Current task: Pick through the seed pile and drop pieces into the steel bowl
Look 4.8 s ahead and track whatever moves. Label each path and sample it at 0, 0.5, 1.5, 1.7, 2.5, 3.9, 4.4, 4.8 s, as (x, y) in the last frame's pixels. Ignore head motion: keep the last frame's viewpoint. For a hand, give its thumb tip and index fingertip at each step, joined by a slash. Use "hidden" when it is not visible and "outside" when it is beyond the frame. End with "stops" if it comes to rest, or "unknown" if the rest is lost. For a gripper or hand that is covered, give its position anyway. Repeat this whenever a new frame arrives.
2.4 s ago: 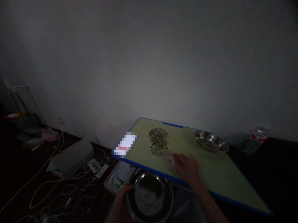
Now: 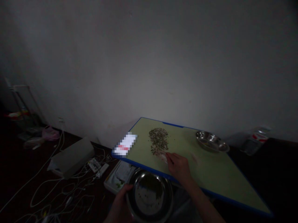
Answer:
clear pink plastic scraper: (162, 157) (161, 158) (155, 157) (154, 158) (141, 161) (167, 161) (166, 159) (166, 156)
left hand: (136, 185)/(141, 188) (137, 185)/(140, 187) (136, 184)/(141, 187) (136, 184)/(141, 186) (136, 186)/(142, 179) (136, 186)/(141, 188) stops
right hand: (168, 156)/(164, 156) (168, 157)/(163, 156) (162, 157)/(158, 156) (161, 158)/(157, 157) (145, 172)/(142, 165) (175, 173)/(169, 168) (173, 172)/(167, 168) (169, 167)/(166, 167)

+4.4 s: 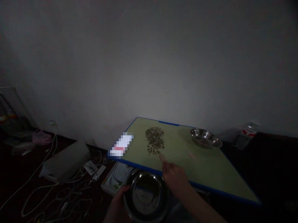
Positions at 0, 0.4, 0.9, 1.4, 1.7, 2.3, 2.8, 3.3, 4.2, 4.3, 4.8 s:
clear pink plastic scraper: (162, 158) (162, 155) (170, 151) (185, 151) (190, 151) (191, 162) (175, 147) (188, 154) (162, 140) (161, 141) (159, 144)
left hand: (134, 186)/(136, 190) (133, 187)/(137, 190) (133, 185)/(136, 188) (133, 187)/(137, 189) (133, 187)/(135, 190) (134, 185)/(137, 188) (133, 187)/(137, 189) (131, 193)/(139, 182) (132, 170)/(136, 168) (132, 170)/(136, 169) (130, 173)/(134, 173)
right hand: (170, 170)/(164, 166) (166, 166)/(162, 166) (169, 159)/(168, 161) (189, 157)/(187, 160) (195, 154)/(194, 156) (205, 173)/(196, 166) (179, 147)/(178, 153) (190, 152)/(190, 158) (164, 139)/(161, 138) (163, 139)/(161, 139) (162, 141)/(160, 145)

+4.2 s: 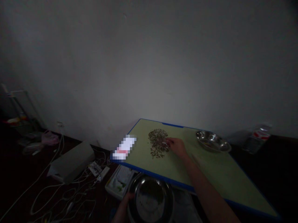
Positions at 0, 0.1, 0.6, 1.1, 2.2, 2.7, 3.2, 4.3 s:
clear pink plastic scraper: (165, 142) (165, 143) (163, 147) (161, 149) (159, 153) (159, 155) (158, 158) (159, 167)
left hand: (135, 173)/(140, 171) (135, 173)/(140, 172) (133, 176)/(137, 176) (138, 189)/(143, 188) (137, 192)/(143, 194) (137, 191)/(142, 196) (136, 190)/(143, 193) (136, 190)/(141, 198)
right hand: (168, 141)/(165, 140) (167, 141)/(164, 141) (166, 143)/(164, 147) (164, 146)/(163, 150) (161, 150)/(163, 153) (161, 151)/(162, 154) (160, 154)/(160, 156) (163, 161)/(164, 168)

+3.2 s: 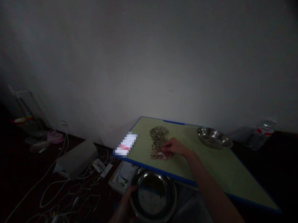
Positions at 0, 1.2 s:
clear pink plastic scraper: (159, 154) (160, 162)
right hand: (161, 150)/(161, 152) (164, 157)/(165, 163)

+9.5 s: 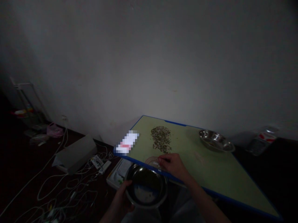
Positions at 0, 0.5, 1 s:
clear pink plastic scraper: (154, 162) (175, 145) (175, 146)
right hand: (160, 160)/(158, 166) (180, 142)/(177, 144) (180, 143)/(177, 145)

